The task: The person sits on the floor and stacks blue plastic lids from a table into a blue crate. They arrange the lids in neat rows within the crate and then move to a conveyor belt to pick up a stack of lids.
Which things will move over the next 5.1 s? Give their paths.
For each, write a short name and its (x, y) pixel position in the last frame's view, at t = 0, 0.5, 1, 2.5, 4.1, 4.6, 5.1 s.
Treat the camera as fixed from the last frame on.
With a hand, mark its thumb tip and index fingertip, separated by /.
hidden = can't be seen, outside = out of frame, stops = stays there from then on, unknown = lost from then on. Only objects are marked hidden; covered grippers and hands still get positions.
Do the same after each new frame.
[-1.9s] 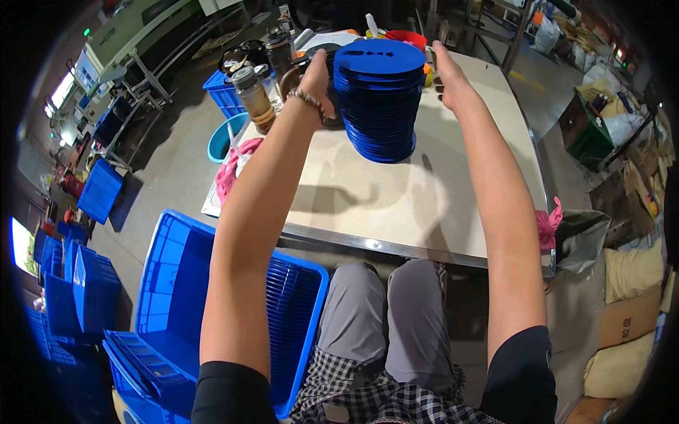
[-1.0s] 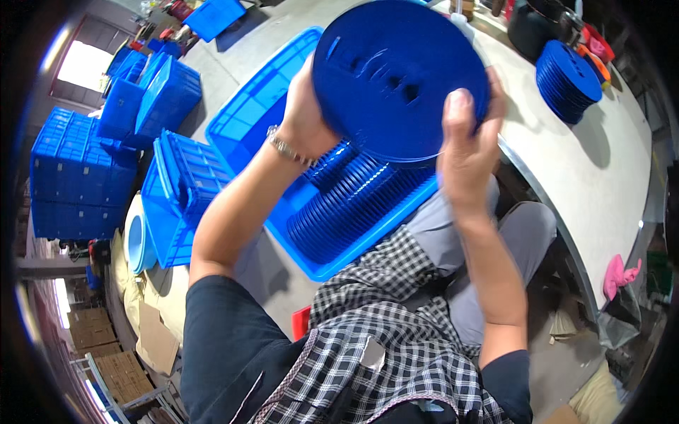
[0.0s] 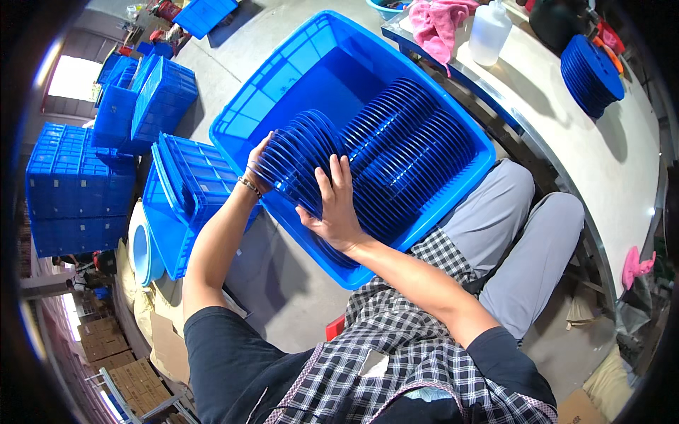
stack of blue plastic lids: (300, 160) (309, 182) (308, 193) (304, 206) (308, 199) stops
pair of blue plastic lids: hidden hidden hidden (244, 145) (475, 180) stops
left hand: (269, 130)/(287, 135) (271, 124)/(288, 130) (321, 142)/(315, 148) (195, 148)/(204, 135) (313, 209)/(319, 206) stops
right hand: (300, 211)/(318, 171) (308, 260)/(304, 220) (371, 269)/(375, 261) (386, 241)/(383, 223) (501, 182)/(506, 167) (500, 184)/(506, 167) (495, 185)/(498, 173)

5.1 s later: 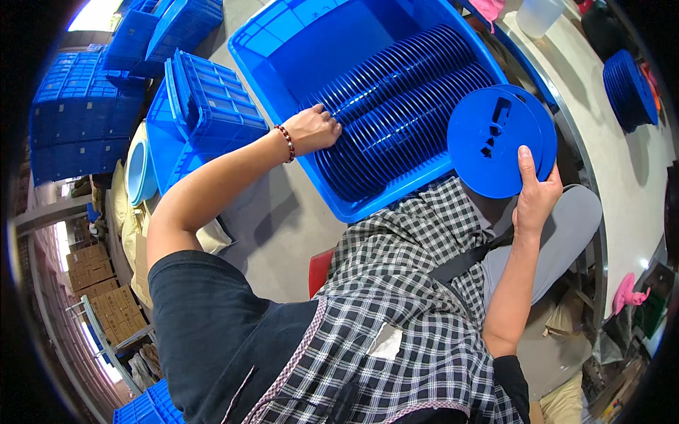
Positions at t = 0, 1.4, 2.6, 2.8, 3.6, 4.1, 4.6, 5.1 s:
stack of blue plastic lids: (327, 114) (332, 109) (326, 113) (329, 114) (320, 127) (319, 122) (324, 120) hidden
pair of blue plastic lids: (501, 141) (474, 144) (279, 133) (283, 130) hidden hidden hidden hidden
left hand: (327, 132)/(326, 129) (316, 81)/(308, 97) (312, 67)/(309, 95) (315, 68)/(310, 93) (327, 78)/(308, 88) (333, 77)/(320, 90) (326, 76)/(310, 87) (311, 79)/(305, 99)
right hand: (525, 148)/(529, 140) (497, 148)/(503, 138) (286, 164)/(279, 142) (288, 161)/(283, 139) (362, 242)/(362, 229) (367, 240)/(366, 228) (375, 229)/(373, 218) (626, 115)/(631, 102)

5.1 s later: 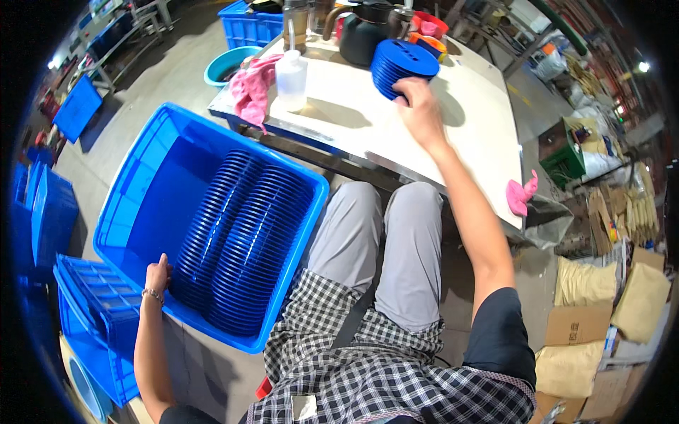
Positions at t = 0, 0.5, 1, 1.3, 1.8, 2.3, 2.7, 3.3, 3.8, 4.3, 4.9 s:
round blue plastic lid: (408, 57) (398, 65) (175, 314) (153, 320) (163, 325) (166, 319) (167, 318) hidden hidden hidden hidden
left hand: (163, 251)/(168, 272) (168, 253)/(174, 269) (169, 243)/(172, 256) (172, 242)/(177, 253) (176, 230)/(177, 240) (172, 231)/(177, 244) (172, 235)/(178, 250) (174, 246)/(171, 260) (184, 255)/(171, 262) (170, 249)/(174, 260) (237, 187)/(228, 176)
right hand: (398, 101)/(397, 86) (423, 90)/(418, 76) (200, 306)/(198, 297) (189, 319)/(175, 306) (208, 314)/(202, 315) (209, 308)/(200, 309) (210, 322)/(203, 317) (317, 240)/(297, 242) (325, 240)/(308, 241) (341, 236)/(327, 233) (354, 224)/(342, 218)

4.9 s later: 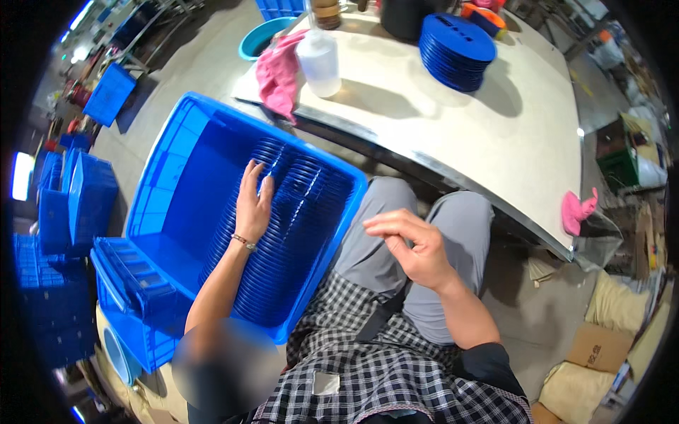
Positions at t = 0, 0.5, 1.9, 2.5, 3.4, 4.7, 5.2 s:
stack of blue plastic lids: (456, 53) (456, 53) (481, 104) (487, 138) (479, 144) (215, 151) (205, 150)
left hand: (270, 179)/(261, 165) (407, 12)/(403, 28) (476, 98)/(437, 63) (470, 173)/(449, 91) (435, 122)/(440, 93) (189, 136)/(206, 123) (185, 137)/(205, 124)
right hand: (387, 239)/(373, 233) (514, 47)/(502, 59) (509, 121)/(504, 110) (508, 175)/(516, 141) (480, 188)/(530, 155) (216, 180)/(243, 131) (214, 177)/(233, 131)

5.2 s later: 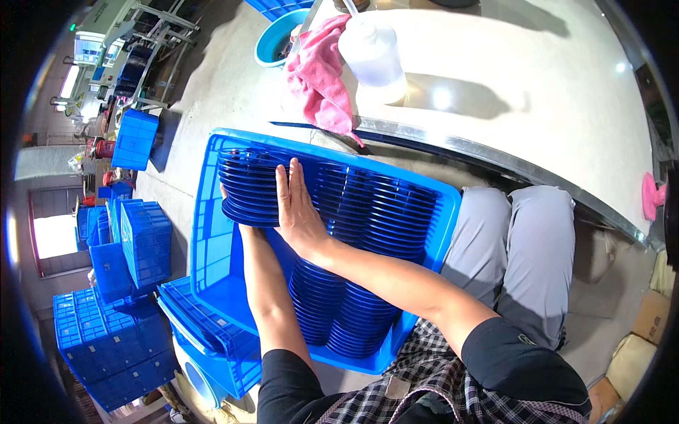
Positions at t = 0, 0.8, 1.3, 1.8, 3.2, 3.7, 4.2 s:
stack of blue plastic lids: (255, 188) (285, 182) (303, 181) (297, 185) (291, 180) (280, 179) (282, 180)
left hand: (227, 176)/(245, 155) (239, 171)/(257, 155) (294, 158)/(280, 147) (299, 162)/(269, 147) (295, 157)/(260, 148) (264, 151)/(245, 147) (267, 149)/(246, 146)
right hand: (275, 217)/(282, 167) (292, 280)/(289, 230) (380, 315)/(379, 296) (415, 294)/(412, 277) (425, 301)/(415, 276) (427, 300)/(417, 273) (428, 299)/(415, 270)

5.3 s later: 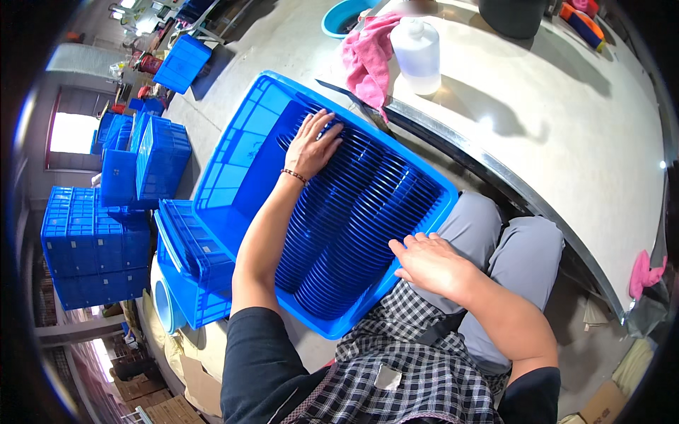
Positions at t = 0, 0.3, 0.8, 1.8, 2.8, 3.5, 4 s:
stack of blue plastic lids: (312, 138) (312, 136) (312, 135) (301, 140) (302, 122) (307, 129) (315, 134)
left hand: (337, 139)/(341, 125) (310, 121)/(314, 110) (294, 117)/(306, 105) (283, 130)/(286, 117) (287, 91)/(283, 87) (306, 105)/(292, 97) (314, 109)/(298, 98)
right hand: (400, 274)/(401, 249) (402, 273)/(399, 245) (364, 226)/(361, 196) (335, 136)/(330, 110) (285, 135)/(311, 100) (299, 150)/(318, 113) (371, 215)/(376, 179)

